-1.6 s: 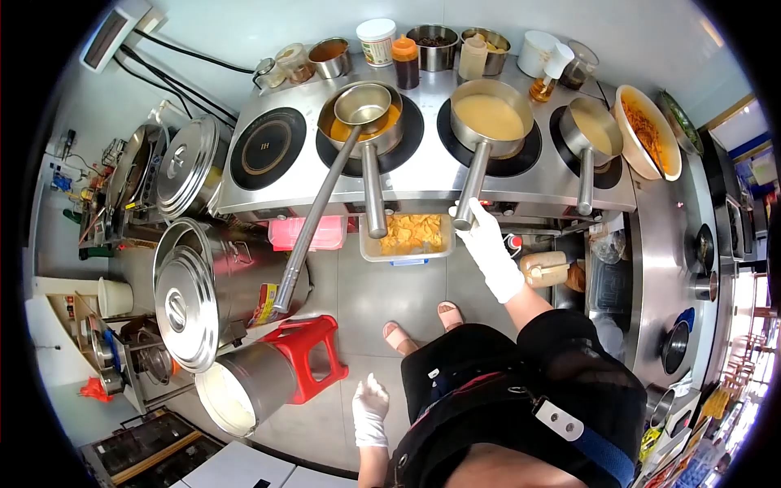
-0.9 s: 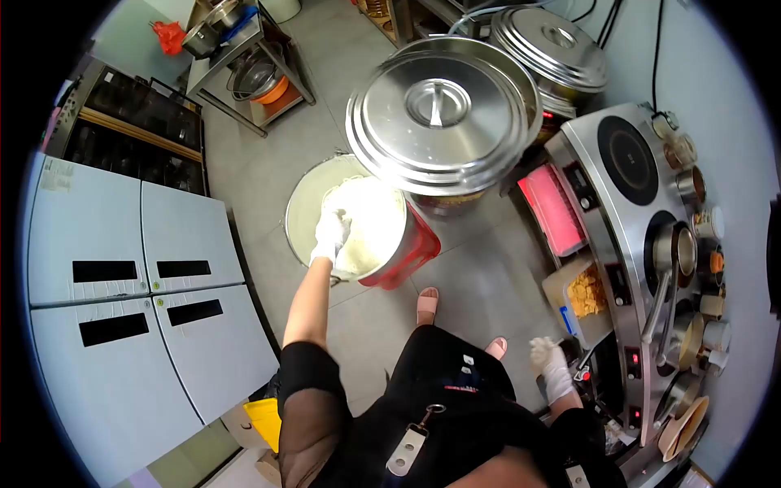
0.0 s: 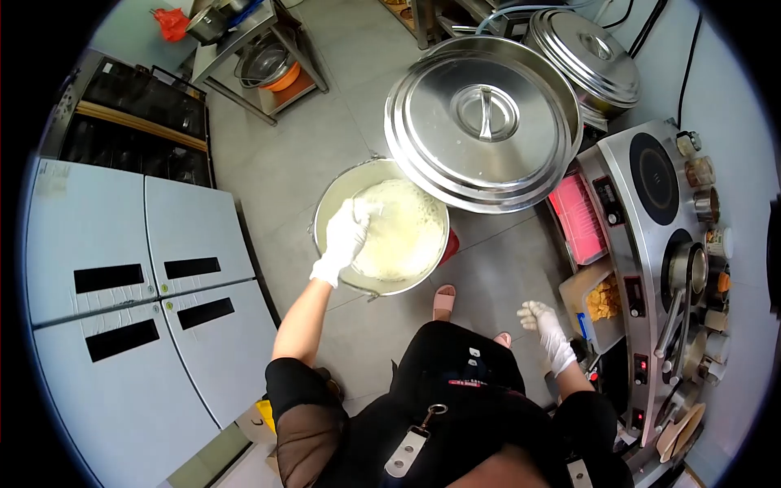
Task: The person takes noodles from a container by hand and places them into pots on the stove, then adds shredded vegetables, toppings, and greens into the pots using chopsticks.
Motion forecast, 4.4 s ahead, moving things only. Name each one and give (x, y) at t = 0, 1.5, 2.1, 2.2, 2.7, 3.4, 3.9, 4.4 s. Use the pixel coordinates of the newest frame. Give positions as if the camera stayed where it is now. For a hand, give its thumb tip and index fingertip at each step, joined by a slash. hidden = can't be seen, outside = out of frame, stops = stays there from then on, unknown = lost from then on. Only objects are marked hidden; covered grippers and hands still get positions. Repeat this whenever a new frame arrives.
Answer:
bunch of white noodles: (376, 220) (277, 241) (264, 148) (305, 173) (354, 233) (360, 214) (242, 166) (230, 153)
left hand: (367, 216)/(357, 204) (216, 165)/(227, 131) (115, 142)/(164, 105) (205, 162)/(245, 142) (344, 214)/(358, 188) (350, 203)/(349, 185) (184, 126)/(205, 79) (121, 92)/(146, 53)
right hand: (531, 303)/(525, 305) (471, 264)/(470, 243) (360, 232)/(360, 220) (389, 227)/(391, 226) (337, 204)/(340, 206) (410, 214)/(421, 202) (391, 230)/(416, 142) (329, 241)/(337, 181)

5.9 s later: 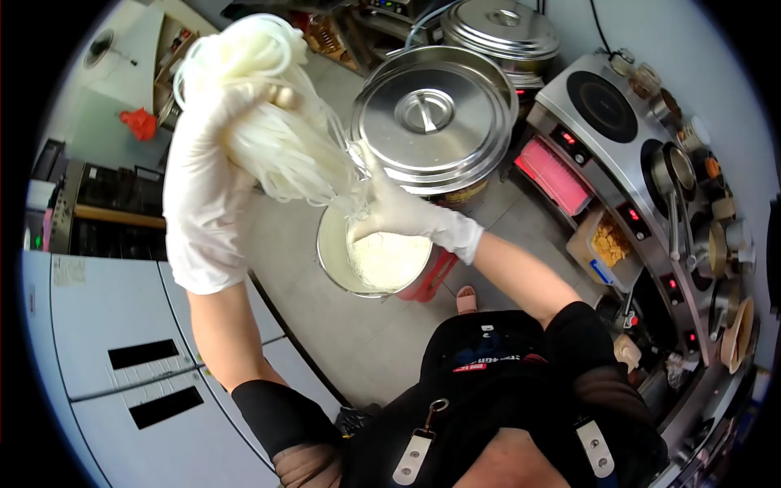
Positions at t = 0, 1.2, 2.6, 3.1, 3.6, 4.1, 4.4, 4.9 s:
bunch of white noodles: (275, 122) hidden (715, 249) stops

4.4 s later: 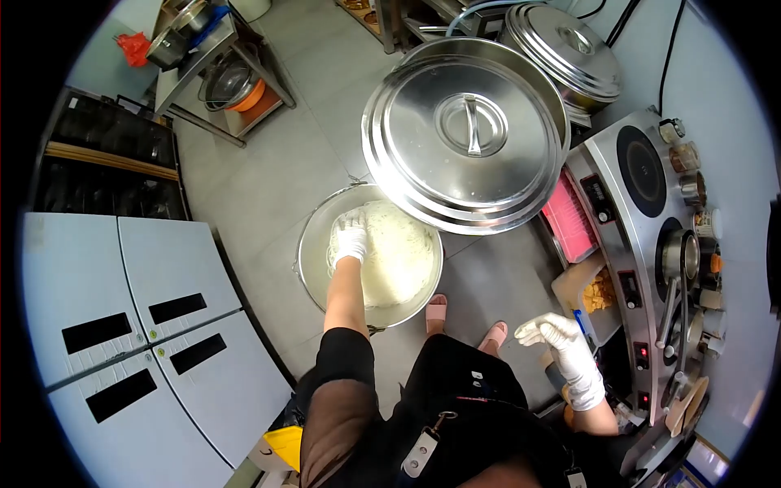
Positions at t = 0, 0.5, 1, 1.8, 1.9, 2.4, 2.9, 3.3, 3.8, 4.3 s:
bunch of white noodles: hidden (365, 248) (192, 329) (242, 389) (253, 231) (341, 267) (363, 285) (260, 294) (238, 233) (343, 270)
left hand: (362, 234)/(360, 221) (358, 240)/(345, 236) (99, 295)/(91, 191) (157, 365)/(166, 267) (130, 402)/(117, 307) (331, 244)/(342, 236) (372, 271)/(373, 242) (232, 270)/(236, 219) (198, 242)/(197, 193) (326, 253)/(322, 219)
right hand: (544, 326)/(528, 330) (530, 316)/(512, 323) (428, 306)/(439, 222) (345, 310)/(343, 238) (335, 304)/(330, 264) (380, 273)/(387, 266) (357, 275)/(356, 251) (387, 310)/(394, 221) (354, 268)/(363, 267) (318, 244)/(320, 241)

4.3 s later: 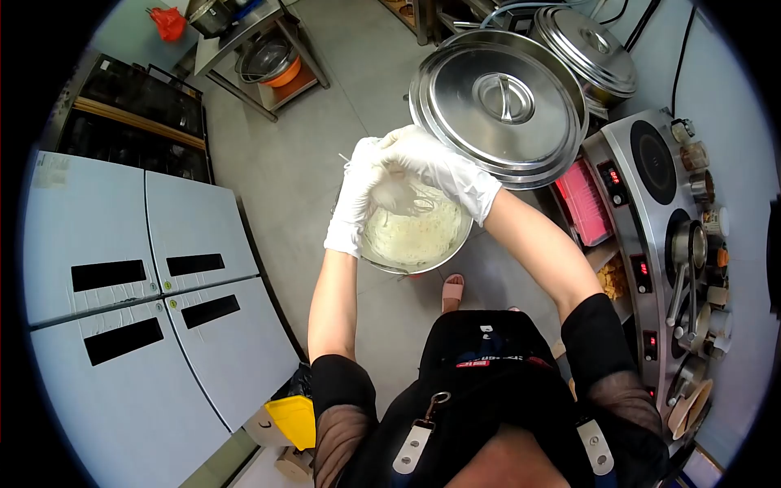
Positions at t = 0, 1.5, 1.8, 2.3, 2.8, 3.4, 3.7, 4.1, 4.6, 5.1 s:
bunch of white noodles: (395, 189) (377, 202) (309, 131) outside hidden hidden hidden (735, 406) (704, 385) (688, 378)
left hand: (384, 170)/(380, 147) (375, 185)/(367, 166) (314, 115)/(306, 65) unknown
right hand: (378, 162)/(378, 162) (374, 159)/(375, 160) (433, 210)/(442, 161) (456, 224)/(443, 195) unknown

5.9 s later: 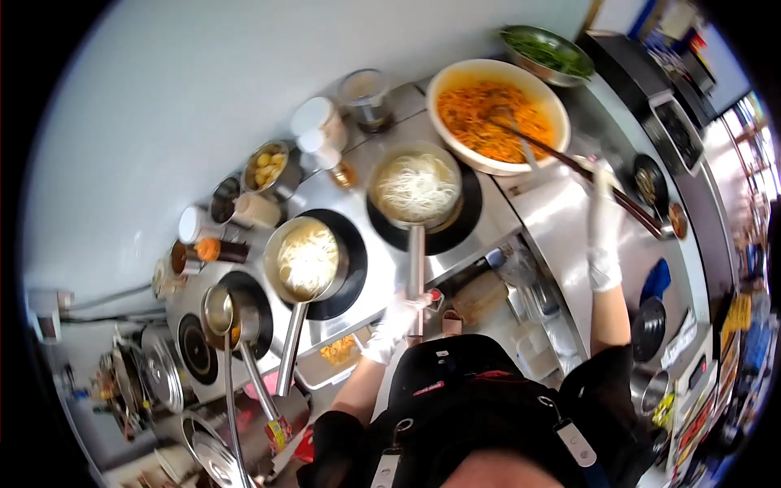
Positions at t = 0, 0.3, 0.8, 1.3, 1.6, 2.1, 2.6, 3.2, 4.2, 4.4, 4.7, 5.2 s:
pair of long dark wooden chopsticks: (583, 171) (457, 160) (268, 160) (306, 195) (274, 153) (302, 133) (380, 148) (215, 195) (218, 203) (211, 205) (206, 201) (244, 237)
yellow tofu puff: hidden hidden hidden (295, 237) (326, 269) stops
yellow tofu puff: hidden hidden hidden hidden hidden (291, 148) (394, 174) stops
clump of dark shredded fungus: hidden hidden hidden hidden hidden hidden hidden hidden hidden (207, 217) (198, 210) (236, 220)
left hand: (431, 296)/(423, 286) (430, 295)/(412, 279) (250, 345)/(245, 334) (226, 339)/(227, 329) (233, 332)/(234, 322) (237, 335)/(239, 325) (244, 325)/(245, 315) (227, 363)/(225, 353) (228, 357)/(226, 346) (229, 362)/(227, 352) (230, 358)/(228, 347) (231, 355)/(230, 344)
right hand: (596, 168)/(584, 162) (484, 155)/(470, 148) (256, 161)/(257, 159) (315, 181)/(304, 177) (263, 156)/(267, 153) (317, 120)/(313, 120) (418, 137)/(412, 135) (206, 204)/(208, 201) (207, 214)/(211, 210) (201, 211)/(202, 207) (194, 206)/(193, 203) (252, 229)/(240, 226)

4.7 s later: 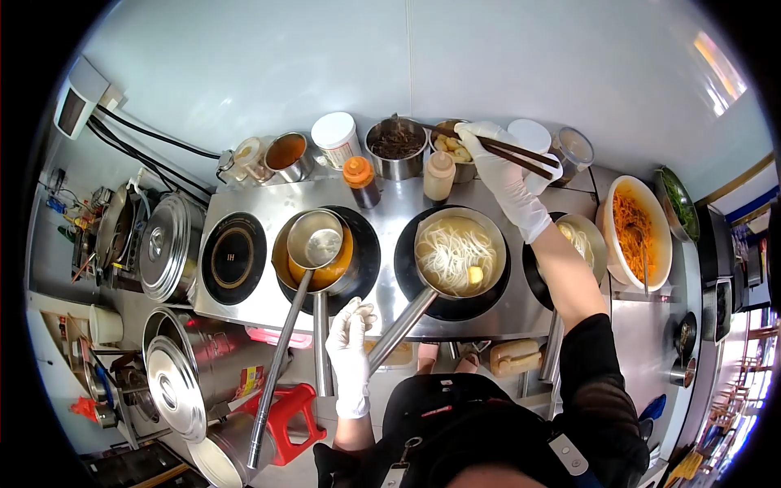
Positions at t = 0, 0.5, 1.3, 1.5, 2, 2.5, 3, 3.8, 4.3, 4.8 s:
pair of long dark wooden chopsticks: (486, 144) (602, 244) (450, 145) (438, 149) (475, 152) (458, 153) (487, 155) (594, 204) (635, 321) (605, 343)
clump of dark shredded fungus: (397, 128) (443, 174) (452, 243) stops
clump of dark shredded fungus: hidden hidden hidden hidden hidden hidden (408, 134) (465, 125) (586, 261) (623, 273)
left hand: (358, 317)/(356, 301) (365, 315)/(364, 300) (353, 318)/(352, 304) (345, 319)/(343, 303) (357, 304)/(357, 289) (357, 311)/(357, 296) (365, 309)/(364, 294) (383, 306)/(383, 291) (459, 291)/(463, 278) (608, 303)/(609, 314)
right hand: (463, 134)/(462, 130) (606, 242)/(602, 233) (425, 148)/(424, 145) (419, 147)/(419, 143) (456, 146)/(455, 141) (439, 149)/(438, 145) (465, 146)/(462, 142) (597, 203)/(592, 189) (637, 323)/(637, 315) (607, 367)/(617, 345)

